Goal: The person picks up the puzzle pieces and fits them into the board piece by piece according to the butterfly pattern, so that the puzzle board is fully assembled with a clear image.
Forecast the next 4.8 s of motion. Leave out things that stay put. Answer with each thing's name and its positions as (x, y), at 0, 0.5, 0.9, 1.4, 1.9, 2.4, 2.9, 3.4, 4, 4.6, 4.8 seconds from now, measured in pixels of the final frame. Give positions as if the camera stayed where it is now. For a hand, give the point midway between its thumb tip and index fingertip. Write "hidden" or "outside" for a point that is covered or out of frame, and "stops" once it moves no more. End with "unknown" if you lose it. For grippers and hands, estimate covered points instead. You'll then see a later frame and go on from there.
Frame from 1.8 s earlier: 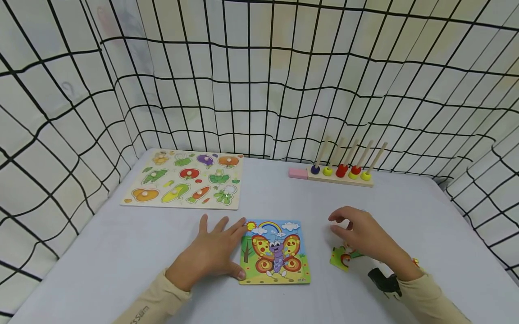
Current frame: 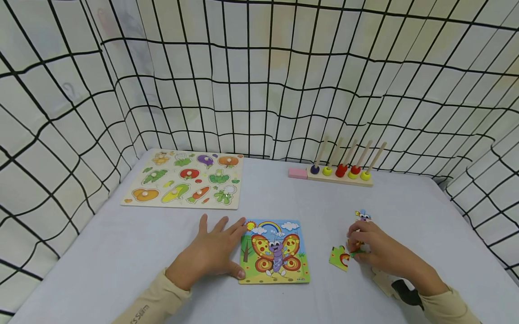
tree and wing puzzle piece: (354, 247) (357, 245) (360, 248) (353, 245) (338, 244) (324, 243) (311, 242) (296, 242) (275, 243) (257, 244) (255, 245)
right hand: (340, 255) (338, 247) (343, 246) (337, 241) (326, 238) (315, 236) (302, 237) (288, 237) (267, 238) (254, 237) (252, 237)

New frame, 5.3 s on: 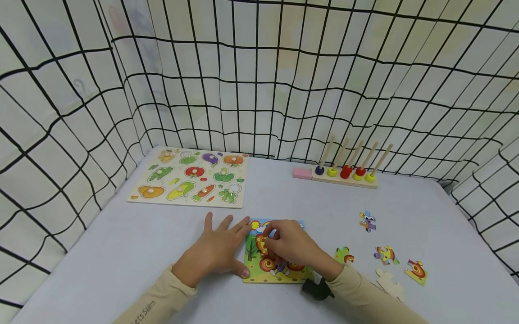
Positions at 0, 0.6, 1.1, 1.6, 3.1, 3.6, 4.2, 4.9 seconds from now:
right hand: (255, 240) (255, 240) (255, 239) (255, 240) (332, 226) (347, 219) (351, 223) (352, 225)

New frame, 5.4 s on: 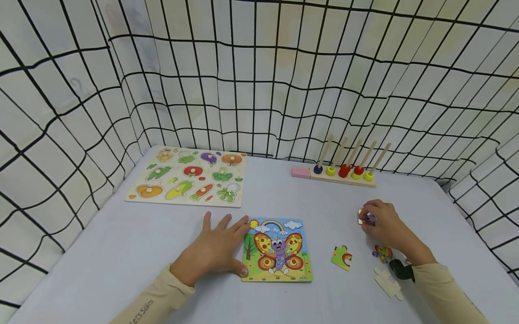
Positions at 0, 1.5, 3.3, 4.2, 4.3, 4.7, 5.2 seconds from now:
butterfly face puzzle piece: (367, 218) (366, 217) (331, 231) (309, 236) (307, 238) (293, 243) (282, 248)
right hand: (349, 225) (356, 210) (323, 223) (301, 230) (299, 230) (285, 234) (272, 239)

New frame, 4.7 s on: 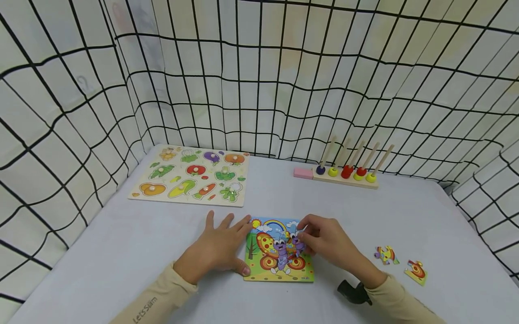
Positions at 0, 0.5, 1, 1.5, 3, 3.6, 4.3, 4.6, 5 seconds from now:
butterfly face puzzle piece: (295, 243) (285, 248) (281, 249) stops
right hand: (287, 234) (275, 238) (272, 239) (271, 239) (271, 239) (273, 240) (316, 236) (335, 234) (353, 235)

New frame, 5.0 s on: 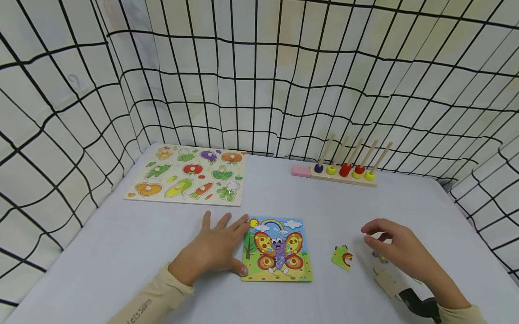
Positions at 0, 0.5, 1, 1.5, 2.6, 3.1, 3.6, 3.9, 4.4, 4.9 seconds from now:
spotted wing puzzle piece: (380, 256) (380, 256) (384, 252) (384, 252) (385, 252) (385, 252) (385, 251) (381, 251) (379, 250) (368, 249)
right hand: (351, 234) (365, 246) (363, 255) (364, 256) (364, 249) (367, 253) (366, 250) (373, 245) (372, 245) (359, 244)

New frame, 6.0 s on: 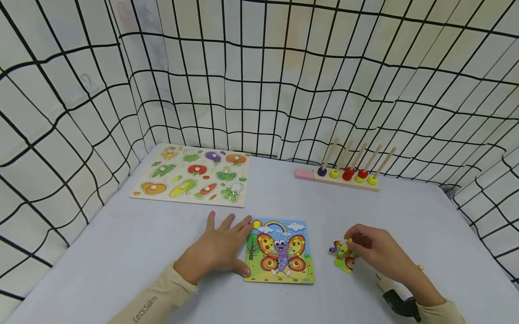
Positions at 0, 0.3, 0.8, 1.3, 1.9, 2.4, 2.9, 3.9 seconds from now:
spotted wing puzzle piece: (341, 248) (336, 249) (323, 248) (308, 245) (296, 244) stops
right hand: (333, 243) (328, 243) (316, 240) (303, 239) (289, 238) stops

